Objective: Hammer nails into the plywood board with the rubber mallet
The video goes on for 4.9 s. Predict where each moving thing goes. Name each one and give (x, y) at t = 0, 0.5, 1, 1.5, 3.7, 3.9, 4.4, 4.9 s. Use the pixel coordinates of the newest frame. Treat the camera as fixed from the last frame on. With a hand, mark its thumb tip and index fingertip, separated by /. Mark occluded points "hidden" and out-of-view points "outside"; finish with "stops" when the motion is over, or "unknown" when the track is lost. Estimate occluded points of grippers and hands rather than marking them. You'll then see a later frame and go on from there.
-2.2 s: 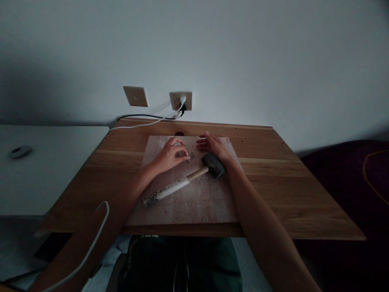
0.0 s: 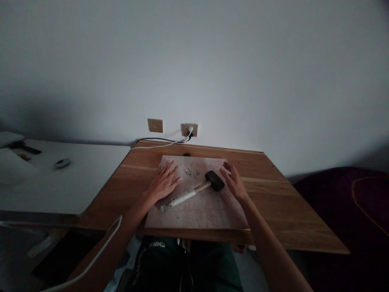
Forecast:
plywood board: (194, 192) (194, 192) (195, 194) (195, 193) (144, 188) (144, 187) (145, 187) (161, 191)
rubber mallet with white handle: (196, 191) (196, 191) (195, 190) (195, 191) hidden (138, 186) (137, 186) (156, 191)
left hand: (180, 179)/(179, 168) (176, 208)/(177, 184) (177, 215)/(176, 191) (179, 216)/(175, 195) unknown
right hand: (221, 171)/(223, 164) (218, 205)/(227, 185) (218, 204)/(226, 186) (217, 203)/(227, 186) (158, 197)/(175, 180) (159, 197)/(175, 180) (160, 197)/(175, 180) (181, 202)/(192, 185)

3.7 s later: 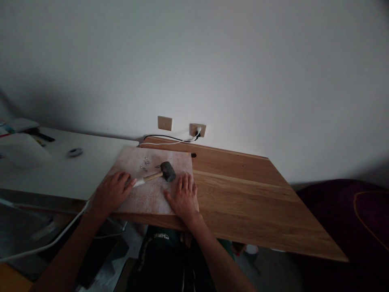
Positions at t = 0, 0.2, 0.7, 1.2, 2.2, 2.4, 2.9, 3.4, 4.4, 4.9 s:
plywood board: (152, 181) (151, 180) (152, 181) (167, 186) (200, 203) (199, 204) (198, 205) (196, 205) (196, 195) (199, 197)
rubber mallet with white handle: hidden (145, 178) (145, 179) (162, 185) (199, 203) (199, 203) (201, 201) (165, 165) hidden (167, 161)
right hand: (165, 191)/(181, 177) (165, 191)/(181, 177) (166, 191)/(181, 177) (187, 197)/(197, 182) (228, 220)/(234, 202) (228, 220)/(234, 202) (229, 220)/(234, 202) (228, 219)/(234, 203) (222, 204)/(225, 193) (207, 170)/(207, 172)

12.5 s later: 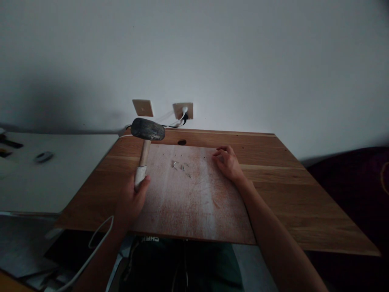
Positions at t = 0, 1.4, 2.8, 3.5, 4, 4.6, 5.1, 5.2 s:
rubber mallet with white handle: (144, 157) (162, 163) (196, 159) (199, 163) (200, 159) stops
left hand: (148, 176)/(147, 180) (161, 180)/(155, 187) (190, 174)/(184, 179) (191, 176)/(187, 177) (192, 171)/(188, 172) (189, 169)/(185, 171) stops
right hand: (215, 157)/(213, 157) (214, 156)/(212, 155) (213, 157)/(212, 156) (209, 162)/(214, 145) (209, 162)/(214, 148) (213, 157)/(210, 153) stops

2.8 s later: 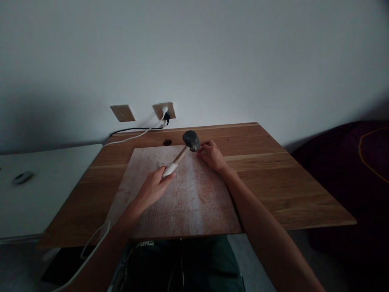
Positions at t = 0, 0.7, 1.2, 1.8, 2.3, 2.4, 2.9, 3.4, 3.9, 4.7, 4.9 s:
left hand: (174, 174)/(168, 180) (176, 176)/(173, 178) (175, 171)/(172, 173) (173, 169)/(169, 172) (174, 171)/(169, 175) (174, 171)/(169, 174) (176, 169)/(171, 172) (176, 169)/(171, 173) (174, 166)/(169, 170) (176, 167)/(171, 171) (177, 169)/(172, 173)
right hand: (199, 154)/(197, 154) (195, 160)/(198, 142) (195, 160)/(198, 145) (198, 154)/(195, 151) (199, 153)/(196, 153) (199, 152)/(196, 152) (194, 158)/(199, 143) (194, 159)/(198, 145) (198, 153)/(196, 153) (195, 157)/(199, 142) (194, 159)/(199, 144)

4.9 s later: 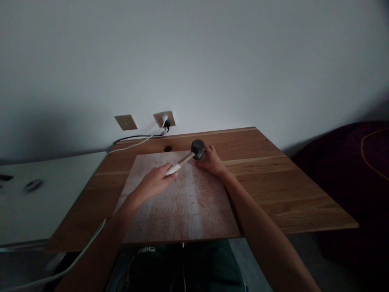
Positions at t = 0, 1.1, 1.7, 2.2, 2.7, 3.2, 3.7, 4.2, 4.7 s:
rubber mallet with white handle: (184, 161) (145, 157) (142, 157) (150, 158) (146, 157) (147, 157) stops
small metal nail: hidden (175, 176) (185, 157) (191, 154) (190, 152) (189, 157) stops
left hand: (177, 174)/(172, 178) (147, 173)/(143, 181) (145, 173)/(142, 180) (150, 174)/(147, 180) stops
right hand: (193, 164)/(198, 149) (176, 177)/(176, 176) (183, 153)/(187, 154) (191, 153)/(192, 153) (192, 154)/(189, 154) (191, 157)/(187, 158) stops

